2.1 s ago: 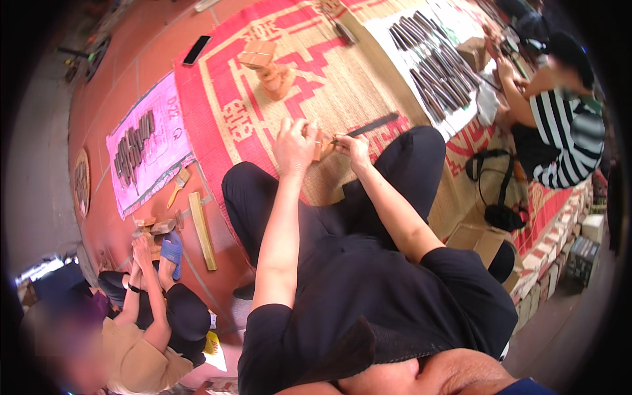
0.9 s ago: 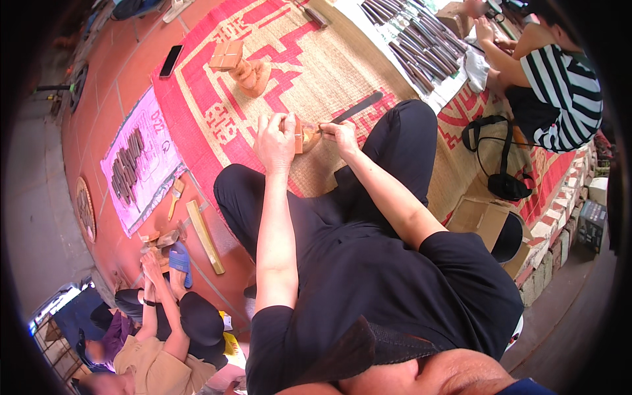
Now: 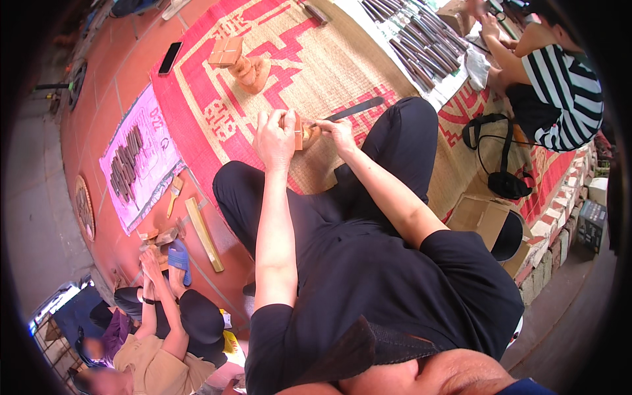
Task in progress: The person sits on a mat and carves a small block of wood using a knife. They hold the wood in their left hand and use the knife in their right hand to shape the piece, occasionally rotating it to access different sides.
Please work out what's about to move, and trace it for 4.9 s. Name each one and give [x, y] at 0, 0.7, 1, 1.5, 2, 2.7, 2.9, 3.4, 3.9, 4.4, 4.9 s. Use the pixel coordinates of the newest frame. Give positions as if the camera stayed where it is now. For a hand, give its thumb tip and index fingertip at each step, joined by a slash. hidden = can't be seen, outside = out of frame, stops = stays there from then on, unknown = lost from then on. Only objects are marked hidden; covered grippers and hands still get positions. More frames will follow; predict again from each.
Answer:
long flat carving knife: [350, 112] [351, 109] [353, 108] [353, 109] [350, 115] [418, 77] [386, 76] [360, 81] [355, 83] [342, 103] [333, 107]
right hand: [320, 121]/[321, 124] [323, 121]/[321, 120] [326, 121]/[324, 121] [324, 121]/[322, 120] [320, 125]/[320, 125] [380, 81]/[381, 81] [356, 89]/[357, 86] [334, 98]/[336, 96] [331, 102]/[333, 100] [326, 110]/[328, 105] [324, 116]/[328, 111]

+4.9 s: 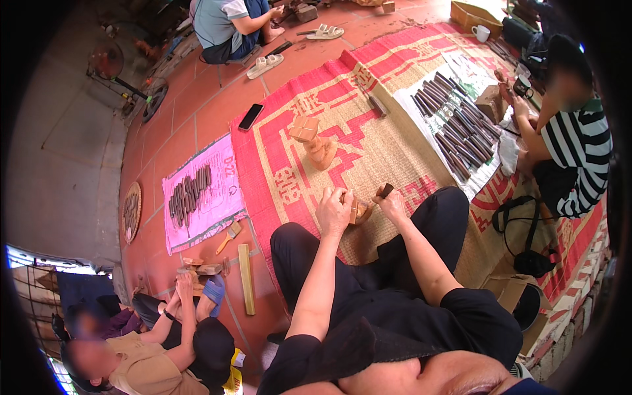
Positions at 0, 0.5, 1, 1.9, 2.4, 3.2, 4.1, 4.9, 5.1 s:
long flat carving knife: [384, 193] [391, 188] [393, 187] [399, 189] [403, 189] [401, 187] [396, 187] [388, 188] [389, 187]

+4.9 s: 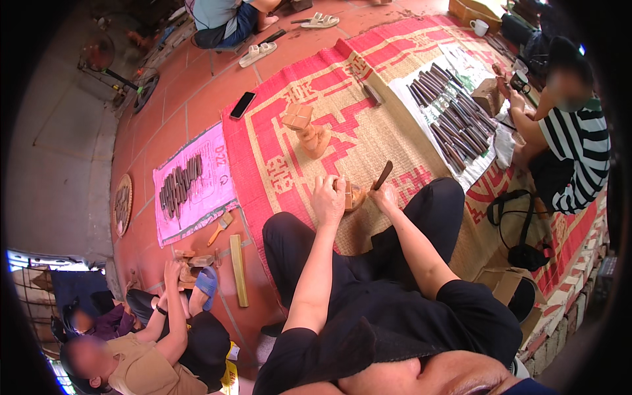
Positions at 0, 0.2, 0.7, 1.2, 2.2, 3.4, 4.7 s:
long flat carving knife: [381, 178] [383, 177] [397, 177] [390, 182] [390, 183] [393, 173] [395, 170]
left hand: [343, 177]/[337, 181] [341, 179]/[336, 182] [329, 189]/[326, 191] [326, 187]/[323, 188] [331, 185]/[326, 187] [332, 189]/[328, 191] [330, 190]/[327, 192]
right hand: [372, 192]/[375, 190] [372, 192]/[375, 190] [372, 186]/[372, 187] [363, 187]/[362, 183] [364, 187]/[361, 182] [367, 181]/[366, 177] [369, 180]/[368, 178]

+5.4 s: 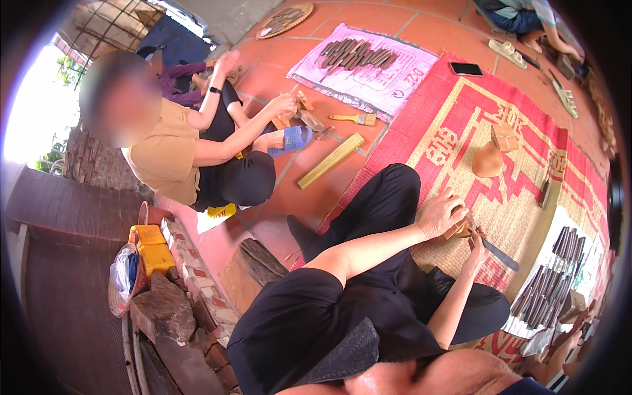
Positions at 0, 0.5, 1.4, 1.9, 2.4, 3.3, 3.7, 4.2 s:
right hand: [478, 232]/[479, 228] [478, 232]/[476, 231] [476, 232]/[479, 226] [479, 235]/[480, 231] [480, 238]/[481, 235] [478, 239]/[479, 238] [473, 234]/[476, 235] [470, 238]/[471, 240]

